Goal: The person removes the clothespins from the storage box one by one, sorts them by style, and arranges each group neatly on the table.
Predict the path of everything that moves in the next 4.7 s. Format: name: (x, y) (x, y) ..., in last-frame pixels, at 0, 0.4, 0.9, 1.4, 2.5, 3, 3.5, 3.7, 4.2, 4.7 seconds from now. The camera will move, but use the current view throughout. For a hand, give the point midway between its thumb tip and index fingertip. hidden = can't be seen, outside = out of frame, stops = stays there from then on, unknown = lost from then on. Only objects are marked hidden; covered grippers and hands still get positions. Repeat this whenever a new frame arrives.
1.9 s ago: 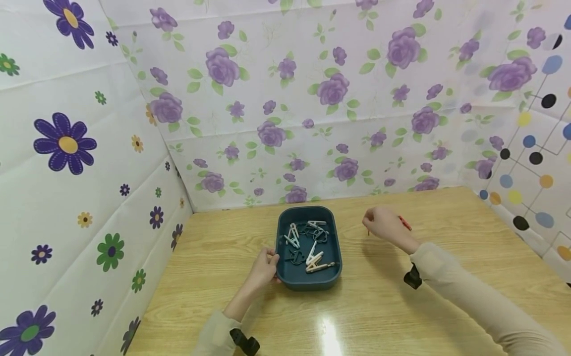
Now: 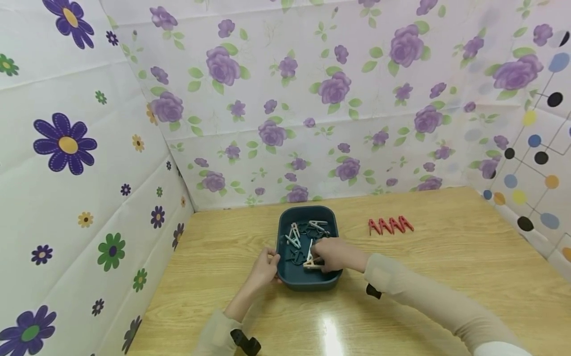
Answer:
beige clothespin: (313, 264) (310, 250) (322, 239) (342, 232) (379, 239) (380, 246) stops
right hand: (314, 262) (312, 250) (321, 241) (338, 234) (373, 245) (372, 249) (371, 248) (371, 242) (355, 231) (340, 228)

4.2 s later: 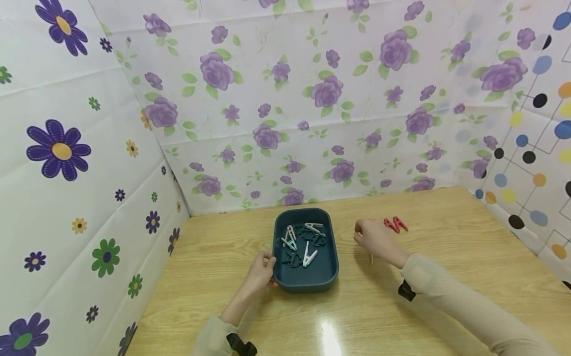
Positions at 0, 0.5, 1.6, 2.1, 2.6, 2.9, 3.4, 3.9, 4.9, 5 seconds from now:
white clothespin: (308, 258) (308, 258) (308, 258) (308, 258) (308, 259) (307, 256) (309, 265) (309, 258) (311, 233) (313, 232)
right hand: (350, 232) (335, 229) (313, 239) (305, 243) (305, 254) (307, 255) (308, 262) (308, 256) (310, 233) (312, 232)

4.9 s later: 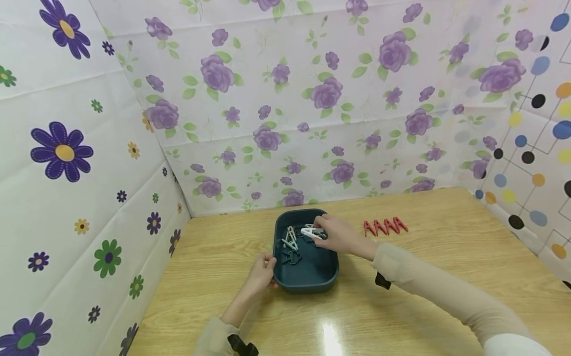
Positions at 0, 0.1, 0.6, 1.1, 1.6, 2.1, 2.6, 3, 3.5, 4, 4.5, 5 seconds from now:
white clothespin: (311, 233) (313, 233) (326, 229) (344, 229) (361, 230) (376, 237) (388, 245) stops
right hand: (310, 233) (312, 232) (324, 231) (340, 232) (357, 233) (374, 240) (384, 245) (382, 246) (380, 238) (364, 229) (344, 222) (328, 219)

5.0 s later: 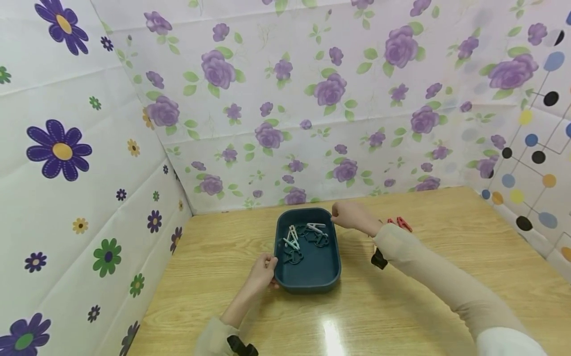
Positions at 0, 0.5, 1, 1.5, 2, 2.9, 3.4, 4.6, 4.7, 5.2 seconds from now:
gray clothespin: (315, 226) (315, 226) hidden hidden hidden (320, 228) (324, 222) (369, 233) (371, 234) (397, 243)
right hand: (330, 219) (318, 216) (311, 225) (303, 221) (306, 225) (310, 221) (319, 217) (364, 230) (368, 232) (389, 236)

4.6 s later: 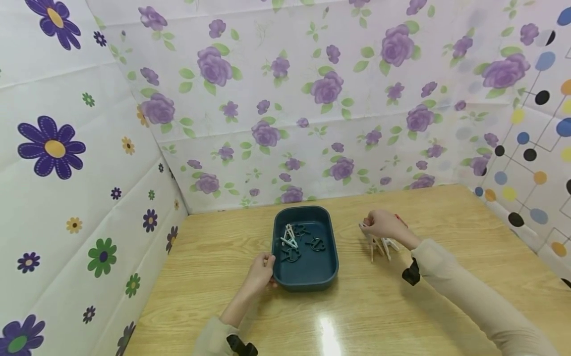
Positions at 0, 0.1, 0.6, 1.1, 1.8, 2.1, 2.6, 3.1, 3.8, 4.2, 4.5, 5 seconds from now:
gray clothespin: (366, 230) (368, 231) (394, 240) (402, 242) stops
right hand: (361, 228) (364, 229) (385, 233) (397, 236) (398, 236) (392, 231) (377, 227) (360, 229) (342, 225) (335, 227) (324, 222) (311, 220)

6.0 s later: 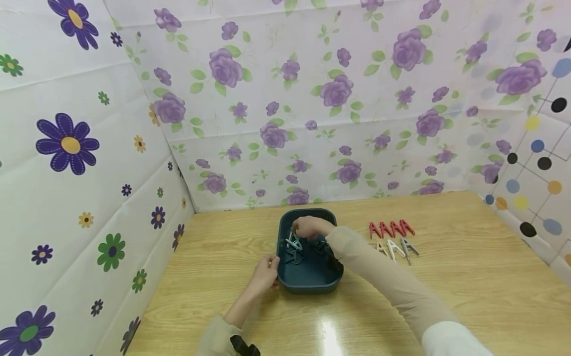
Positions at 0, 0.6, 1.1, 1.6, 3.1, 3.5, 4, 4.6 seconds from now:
light blue clothespin: (294, 243) (303, 248) (311, 249) (310, 252) (341, 228) (361, 230) (384, 234) (413, 241)
right hand: (291, 231) (299, 240) (301, 236) (307, 243) (343, 231) (362, 234) (385, 236) (410, 239)

